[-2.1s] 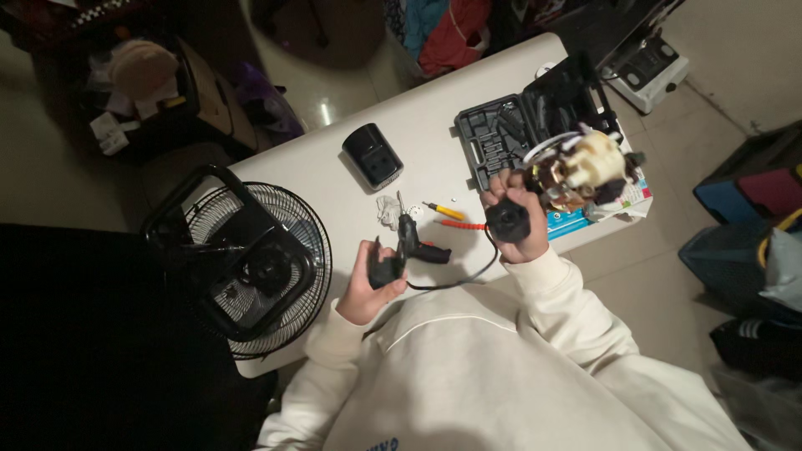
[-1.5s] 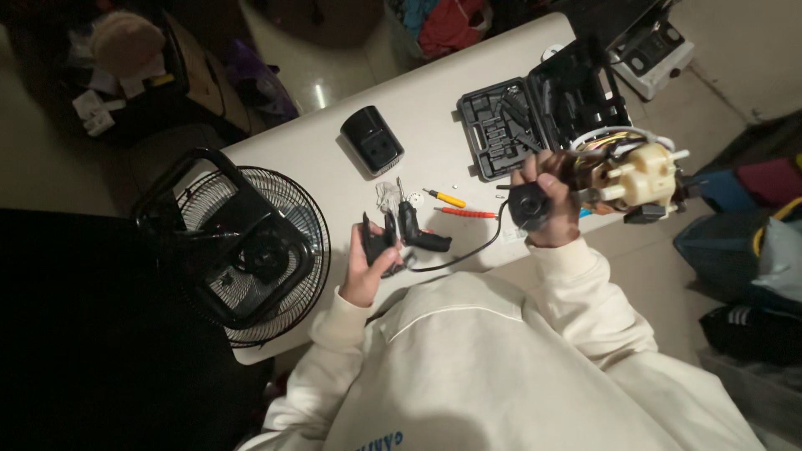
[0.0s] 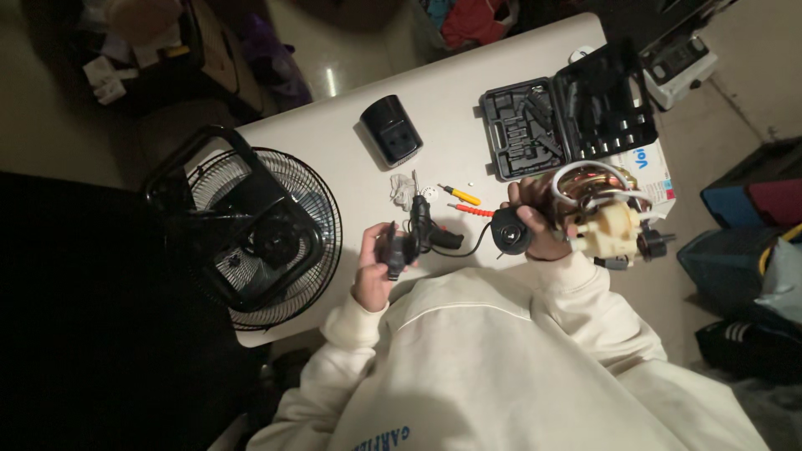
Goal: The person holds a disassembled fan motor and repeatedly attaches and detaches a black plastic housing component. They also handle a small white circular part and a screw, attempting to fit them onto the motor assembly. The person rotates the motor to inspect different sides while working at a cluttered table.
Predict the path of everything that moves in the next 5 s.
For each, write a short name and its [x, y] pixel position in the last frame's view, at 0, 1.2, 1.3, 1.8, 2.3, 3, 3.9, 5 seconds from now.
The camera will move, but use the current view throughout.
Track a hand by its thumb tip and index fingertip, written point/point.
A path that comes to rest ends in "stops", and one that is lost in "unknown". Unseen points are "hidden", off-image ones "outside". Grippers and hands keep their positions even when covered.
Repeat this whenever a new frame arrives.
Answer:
metal fan motor with cord: [597, 210] [491, 165] [480, 169] [438, 198] [445, 201] [433, 219] [413, 203] [359, 187]
black forked plastic housing: [392, 251] [370, 212] [371, 207] [372, 202] [372, 202] [372, 202] hidden hidden
left hand: [382, 266]/[390, 225] [371, 214]/[351, 211] [381, 206]/[355, 199] [403, 171]/[414, 161] [441, 207]/[437, 195] [425, 246]/[413, 215] [401, 224]/[404, 217] [377, 220]/[392, 211]
right hand: [517, 215]/[537, 202] [472, 199]/[471, 182] [464, 201]/[462, 186] [474, 227]/[473, 230] [488, 223]/[489, 208] [477, 271]/[486, 258] [473, 268]/[470, 267] [484, 295]/[476, 281]

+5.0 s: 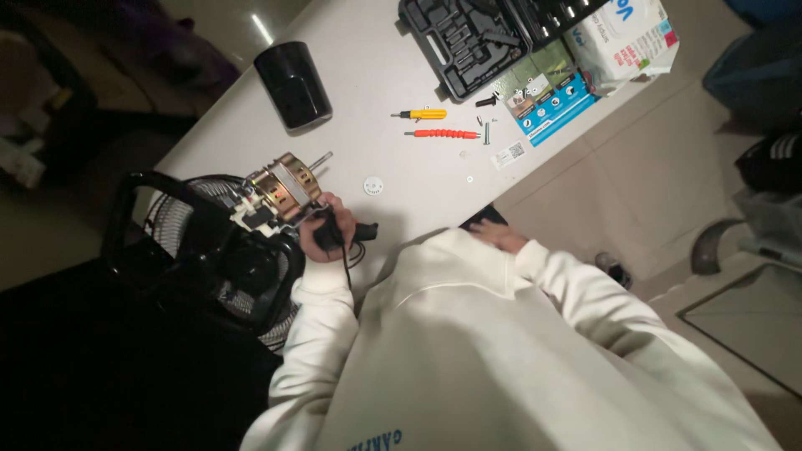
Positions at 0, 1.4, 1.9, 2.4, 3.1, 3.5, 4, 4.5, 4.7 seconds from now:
metal fan motor with cord: [282, 192] [288, 225] [287, 220] [282, 212] [275, 223] [262, 229] [252, 223] [282, 216] [313, 204]
yellow screwdriver: [426, 114] [404, 125] [447, 106] [454, 125] hidden hidden [444, 134] stops
orange flexible bit extension: [444, 133] [444, 133] [444, 133] [444, 133] [396, 139] [415, 161] stops
small metal screw: hidden hidden hidden hidden hidden [395, 117] [375, 151] [373, 173] [372, 184]
left hand: [318, 218]/[331, 201] [328, 248]/[335, 224] [323, 250]/[331, 212] [322, 242]/[326, 205] [314, 248]/[316, 212] [300, 252]/[302, 216] [296, 245]/[311, 234] [308, 245]/[281, 225] [332, 243]/[302, 225]
right hand: [464, 242]/[453, 229] [407, 127]/[407, 123] [447, 125]/[449, 117] [459, 142]/[455, 136] [400, 132]/[398, 130] [403, 123]/[399, 116] [388, 138]/[383, 131] [389, 195]/[383, 188] [378, 191]/[372, 188]

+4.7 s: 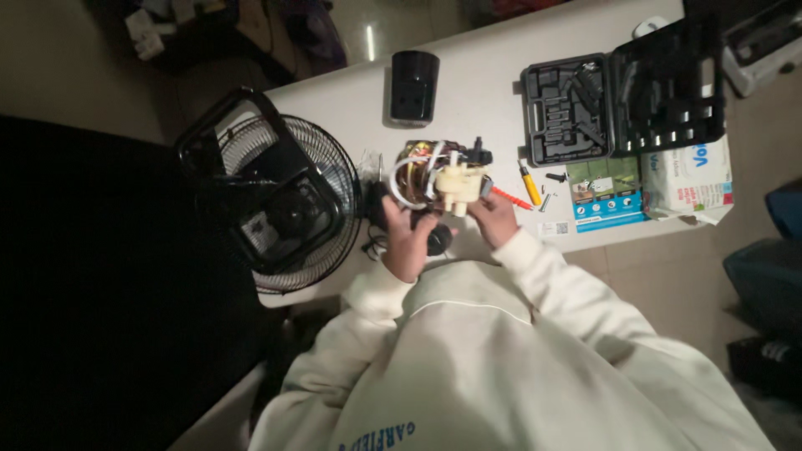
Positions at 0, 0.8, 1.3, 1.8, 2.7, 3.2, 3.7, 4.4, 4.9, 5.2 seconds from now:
metal fan motor with cord: [435, 177] [469, 157] [458, 149] [382, 165] [282, 234] [281, 243] [335, 205] [405, 156] [451, 188] [445, 205]
black forked plastic housing: hidden hidden hidden hidden [381, 205] [386, 200] [454, 196] [503, 243] [514, 247] [507, 253]
small metal screw: [486, 180] [514, 262] [509, 286] [474, 213] [438, 175] stops
left hand: [432, 217]/[412, 190] [451, 207]/[442, 185] [433, 200]/[428, 177] [383, 218]/[380, 177] [317, 265]/[329, 243] [314, 272]/[323, 246] [363, 242]/[375, 229] [436, 199]/[438, 177] [456, 226]/[451, 170] [441, 231]/[466, 182]
right hand: [467, 201]/[462, 196] [518, 231]/[508, 224] [523, 237]/[508, 238] [481, 205]/[481, 200] [380, 225]/[374, 192] [386, 223]/[386, 185] [479, 225]/[463, 192] [492, 265]/[517, 227] [496, 266]/[522, 219] [486, 266]/[509, 224]

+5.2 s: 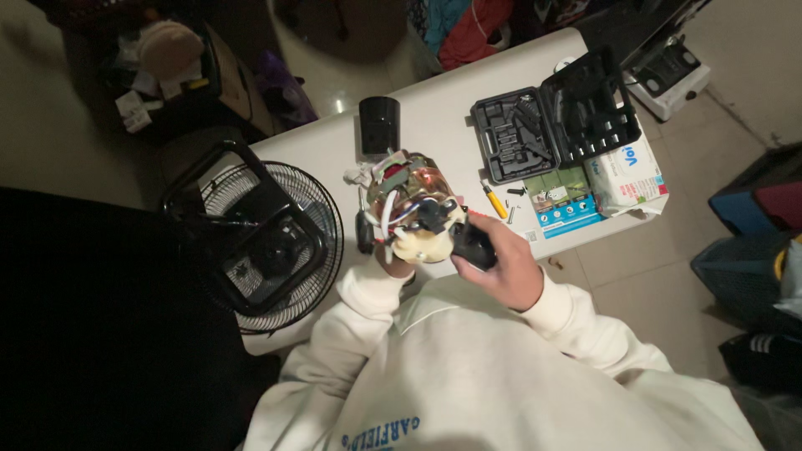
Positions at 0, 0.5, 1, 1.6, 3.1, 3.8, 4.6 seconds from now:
metal fan motor with cord: [412, 205] [385, 199] [383, 211] [348, 217] [305, 228] [318, 216] [383, 189]
black forked plastic housing: [474, 244] [471, 244] [478, 256] [482, 255] [424, 246] hidden hidden
small white perforated disc: [404, 224] [404, 224] [404, 224] [404, 224] [404, 224] [388, 213] [417, 241]
left hand: [411, 228]/[428, 185] [431, 215]/[441, 203] [411, 225]/[430, 213] [406, 216]/[400, 209] [338, 255]/[333, 236] [344, 240]/[339, 230] [406, 225]/[370, 202]
right hand: [457, 260]/[471, 217] [461, 259]/[481, 216] [470, 271]/[482, 228] [484, 274]/[494, 241] [418, 243]/[420, 229] [388, 212]/[391, 208] [428, 243]/[433, 229]

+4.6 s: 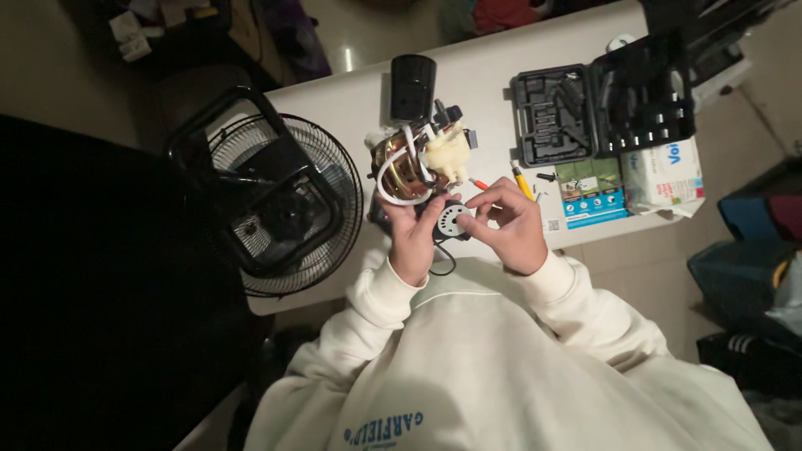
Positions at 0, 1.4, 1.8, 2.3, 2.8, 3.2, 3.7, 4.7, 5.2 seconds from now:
metal fan motor with cord: [420, 160] [428, 163] [429, 164] [423, 161] [384, 180] [388, 182] [387, 183] [384, 174] [403, 179]
small white perforated disc: [454, 220] [472, 227] [467, 227] [467, 235] [478, 251] [438, 255] [472, 246] [486, 257] [452, 267]
left hand: [440, 202]/[405, 173] [449, 203]/[421, 172] [449, 204]/[420, 174] [442, 204]/[403, 175] [409, 230]/[427, 190] [427, 231]/[433, 173] [428, 235]/[435, 172] [432, 233]/[435, 181] [446, 237]/[476, 185]
right hand: [462, 223]/[469, 208] [465, 241]/[482, 208] [456, 242]/[478, 211] [465, 250]/[477, 219] [484, 270]/[476, 228] [439, 279]/[445, 234] [473, 270]/[473, 226] [488, 284]/[491, 236] [461, 284]/[462, 249]

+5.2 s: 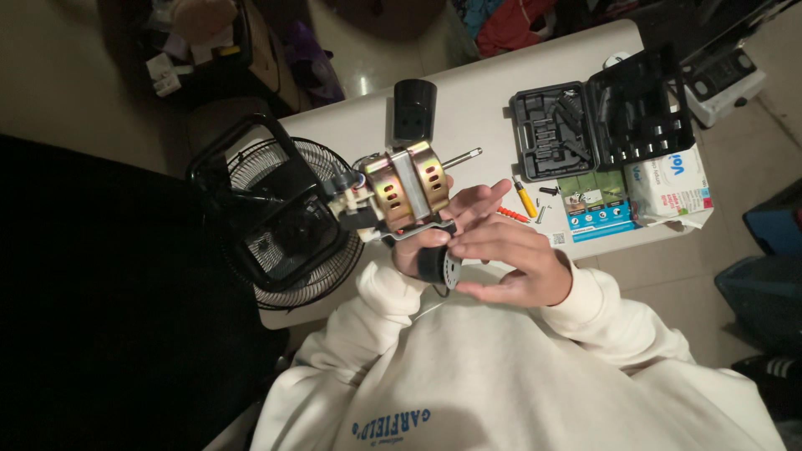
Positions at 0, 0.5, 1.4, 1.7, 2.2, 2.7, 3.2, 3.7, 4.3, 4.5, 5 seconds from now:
metal fan motor with cord: [403, 187] [409, 190] [373, 210] [375, 197] [391, 191] [395, 190] [398, 192] [396, 190] [403, 190] [409, 190] [412, 193]
left hand: [445, 241]/[472, 191] [452, 238]/[485, 183] [439, 245]/[424, 199] [435, 241]/[427, 192] [436, 242]/[440, 194] [437, 240]/[441, 188] [442, 243]/[446, 190] [440, 241]/[444, 187] [445, 238]/[464, 197] [447, 238]/[481, 206] [452, 243]/[480, 214]
right hand: [461, 287]/[459, 250] [461, 286]/[456, 246] [448, 291]/[449, 243] [453, 289]/[443, 247] [462, 294]/[443, 254] [457, 287]/[451, 262] [462, 284]/[471, 276] [464, 277]/[465, 273] stops

